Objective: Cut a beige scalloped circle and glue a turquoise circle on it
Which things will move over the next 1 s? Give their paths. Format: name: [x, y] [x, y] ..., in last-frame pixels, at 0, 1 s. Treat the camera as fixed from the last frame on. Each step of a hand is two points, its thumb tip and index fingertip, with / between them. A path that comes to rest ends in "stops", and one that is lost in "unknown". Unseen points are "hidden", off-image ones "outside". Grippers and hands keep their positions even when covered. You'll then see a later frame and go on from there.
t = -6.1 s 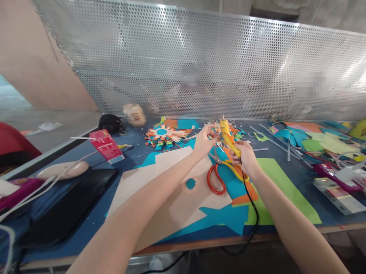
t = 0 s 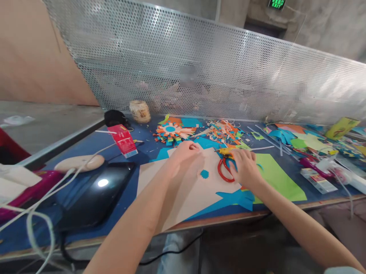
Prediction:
left hand: [199, 148]/[198, 146] [202, 157]/[203, 156]
right hand: [230, 162]/[227, 155] [207, 182]/[198, 180]

